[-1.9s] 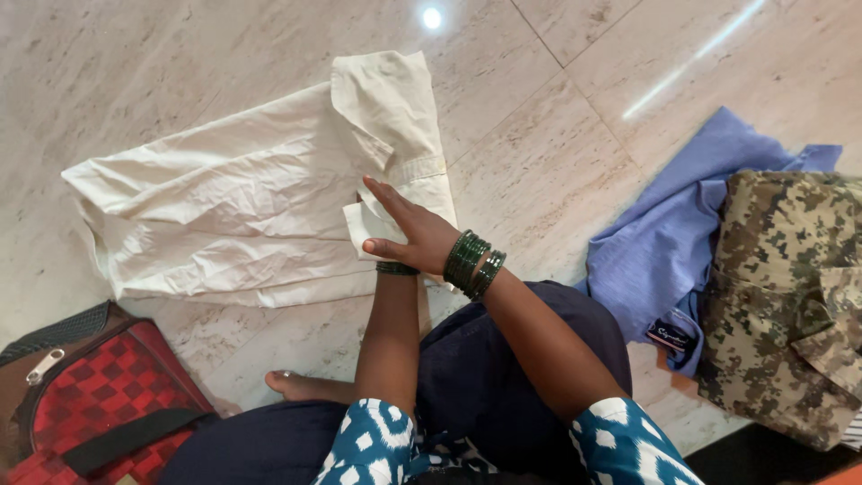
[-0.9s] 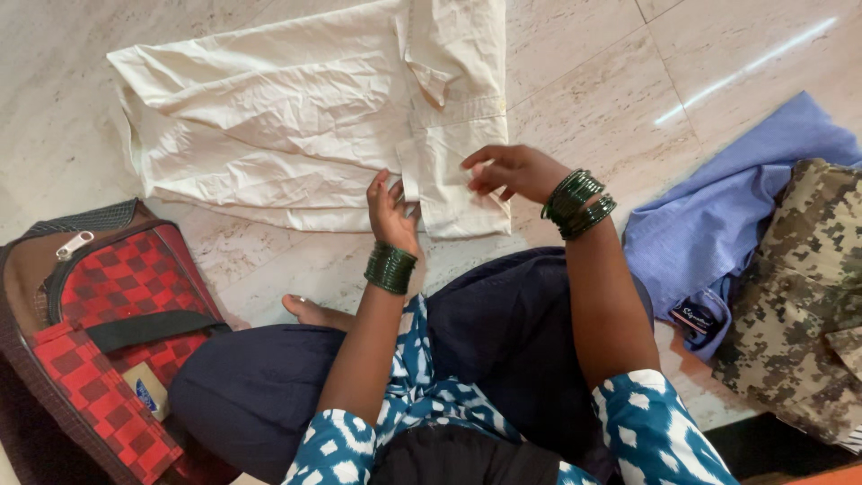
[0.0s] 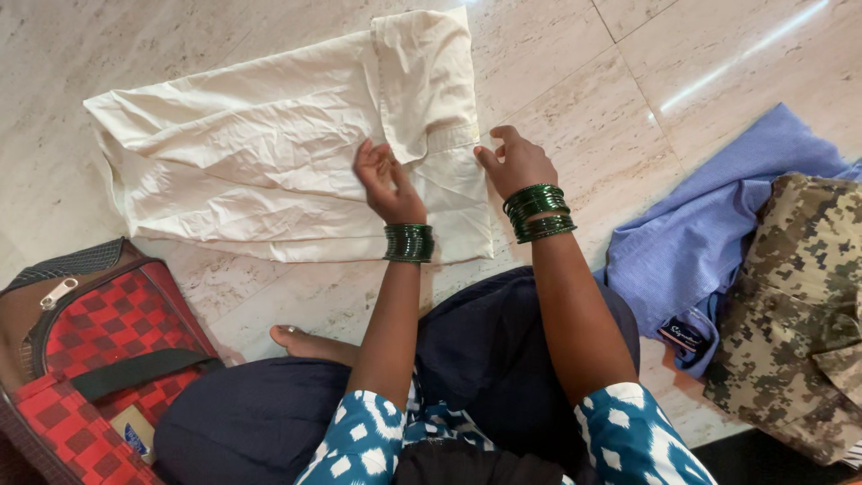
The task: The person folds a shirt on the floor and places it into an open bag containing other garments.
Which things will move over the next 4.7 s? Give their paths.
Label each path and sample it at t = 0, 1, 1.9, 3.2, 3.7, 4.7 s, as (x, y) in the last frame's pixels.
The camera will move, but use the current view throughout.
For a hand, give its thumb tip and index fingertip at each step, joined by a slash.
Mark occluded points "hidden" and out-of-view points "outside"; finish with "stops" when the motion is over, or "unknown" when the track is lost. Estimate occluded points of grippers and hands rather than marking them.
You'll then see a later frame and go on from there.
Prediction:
cream button-up shirt: (303, 151) (408, 132) (306, 125) (426, 136) (421, 123) (411, 151)
left hand: (402, 162)/(372, 142) (473, 127)/(505, 93) (187, 146)/(221, 127) (374, 231)/(340, 223) (354, 217)/(350, 204) (265, 90)/(295, 93)
right hand: (475, 152)/(492, 136) (501, 112)/(509, 91) (256, 132)/(251, 87) (415, 244)/(424, 192) (439, 226)/(449, 180) (456, 6)/(469, 21)

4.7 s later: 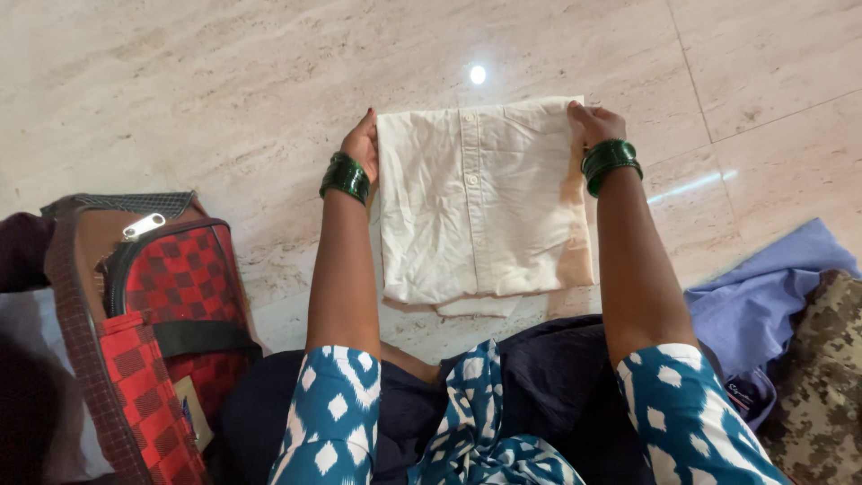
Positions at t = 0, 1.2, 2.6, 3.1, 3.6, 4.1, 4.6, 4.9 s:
left hand: (371, 111)/(391, 121) (422, 238)/(394, 211) (499, 261)/(486, 221) (497, 256)/(485, 216) (494, 260)/(485, 223) (480, 251)/(462, 218) (431, 199)/(400, 168) (428, 227)/(403, 197)
right hand: (575, 104)/(576, 118) (520, 227)/(554, 195) (482, 178)/(499, 133) (532, 103)/(563, 80) (524, 224)/(549, 194) (490, 258)/(494, 225) (482, 253)/(483, 219) (485, 257)/(485, 222)

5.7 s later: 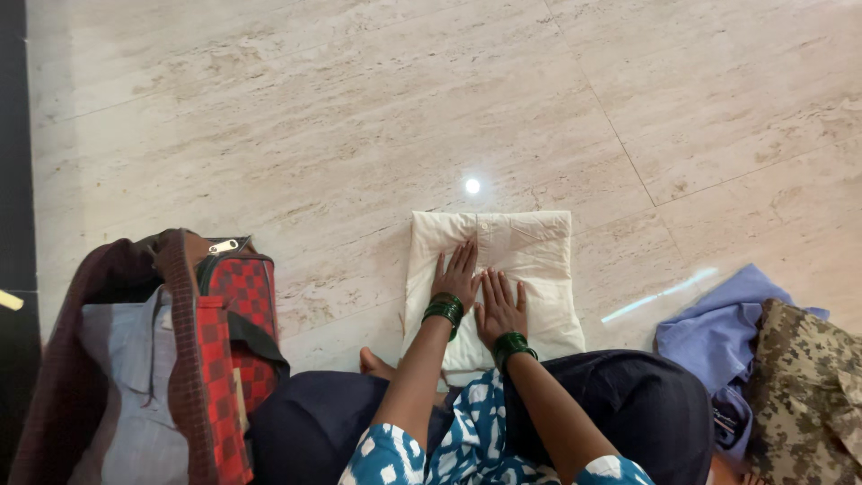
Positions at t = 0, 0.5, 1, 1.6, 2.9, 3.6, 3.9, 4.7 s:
left hand: (479, 276)/(473, 244) (465, 212)/(448, 187) (458, 269)/(430, 247) (477, 290)/(460, 265) (479, 279)/(466, 252) (472, 248)/(458, 217) (461, 263)/(446, 227) (495, 287)/(488, 255)
right hand: (479, 303)/(487, 272) (476, 298)/(484, 266) (480, 295)/(486, 263) (472, 270)/(482, 236) (492, 278)/(509, 253) (480, 240)/(483, 214) (511, 241)/(526, 216) (489, 290)/(487, 261)

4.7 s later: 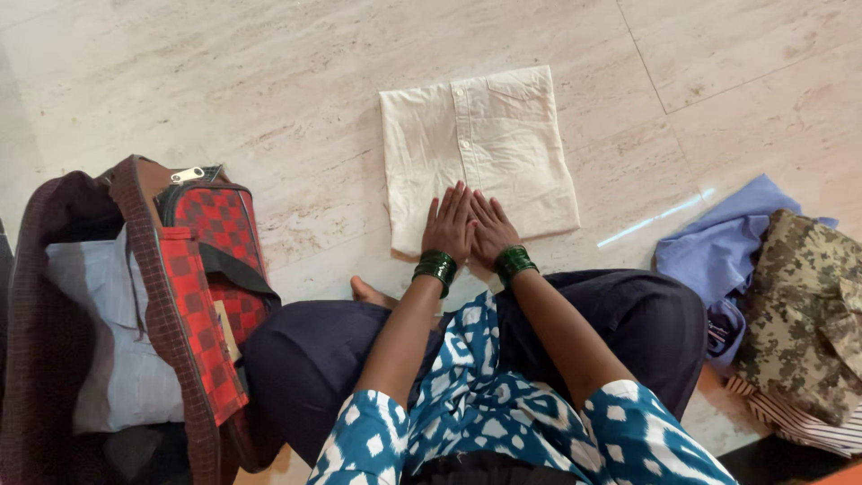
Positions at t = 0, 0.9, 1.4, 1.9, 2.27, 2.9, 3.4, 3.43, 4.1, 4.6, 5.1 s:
cream button-up shirt: (477, 164) (477, 164) (477, 164) (477, 164) (477, 164) (477, 164) (477, 164) (477, 164) (477, 164) (477, 164) (473, 215)
left hand: (475, 220)/(467, 187) (432, 213)/(410, 183) (441, 224)/(422, 200) (455, 184)/(450, 155) (446, 174)/(425, 143) (425, 216)/(397, 188) (447, 189)/(421, 159) (450, 184)/(426, 153) (442, 156)/(418, 127) (399, 180)/(366, 160) (410, 204)/(384, 186)
right hand: (469, 224)/(466, 193) (516, 195)/(543, 168) (508, 207)/(532, 182) (459, 181)/(453, 148) (450, 163)/(466, 130) (505, 200)/(538, 173) (506, 172)/(534, 147) (502, 169)/(526, 141) (475, 137)/(493, 107) (534, 164)/(567, 145) (526, 195)/(561, 178)

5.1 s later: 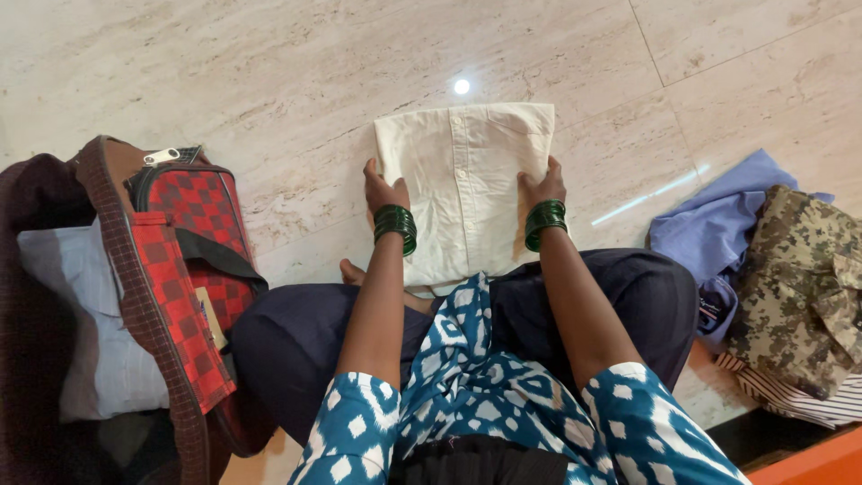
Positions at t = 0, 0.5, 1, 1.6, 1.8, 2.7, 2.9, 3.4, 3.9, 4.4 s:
cream button-up shirt: (465, 193) (463, 185) (462, 181) (468, 30) (482, 45) (474, 171) (477, 173) (465, 181) (481, 169) (476, 170)
left hand: (401, 181)/(375, 163) (395, 134)/(383, 133) (390, 130)/(385, 124) (375, 9)/outside (389, 85)/(392, 71) (422, 181)/(416, 181) (430, 155)/(427, 144) (522, 126)/(521, 129) (472, 122)/(485, 115) (488, 104)/(480, 102)
right hand: (520, 172)/(556, 154) (525, 129)/(528, 127) (517, 114)/(537, 103) (583, 18)/(595, 9) (598, 60)/(610, 56) (534, 177)/(540, 182) (556, 136)/(559, 125) (543, 155)/(532, 146) (533, 145)/(529, 149) (517, 145)/(524, 135)

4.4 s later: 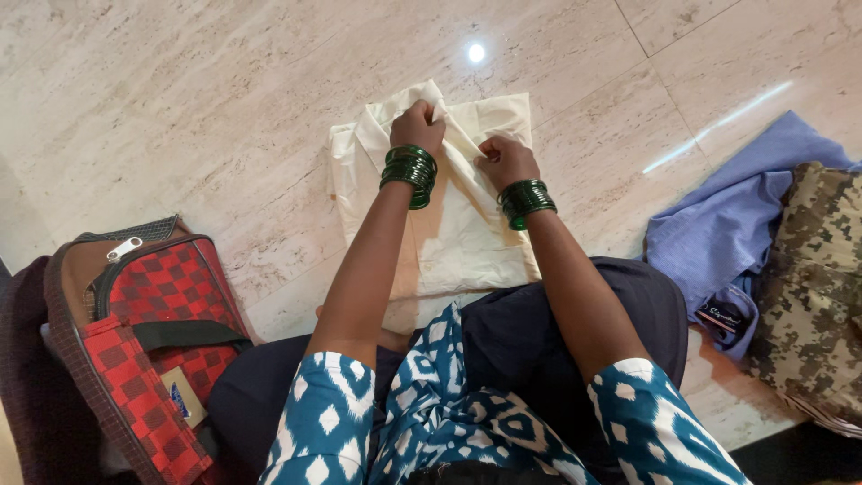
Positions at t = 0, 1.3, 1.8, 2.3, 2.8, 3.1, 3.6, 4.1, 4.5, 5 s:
cream button-up shirt: (438, 195) (433, 188) (445, 178) (456, 177) (450, 170) (447, 171) (454, 172) stops
left hand: (442, 118)/(434, 116) (534, 229)/(530, 215) (512, 244)/(514, 225) (352, 133)/(350, 149) (364, 117)/(367, 127) (340, 116)/(342, 126) (362, 131)/(327, 113) (500, 232)/(502, 195) (483, 221)/(461, 180) (441, 231)/(409, 205)
right hand: (478, 160)/(485, 147) (499, 123)/(510, 119) (547, 93)/(541, 100) (524, 102)/(525, 112) (513, 100)/(531, 79) (517, 88)/(527, 75) (522, 80)/(531, 54) (466, 125)/(493, 80) (497, 130)/(530, 100) (445, 225)/(461, 187)

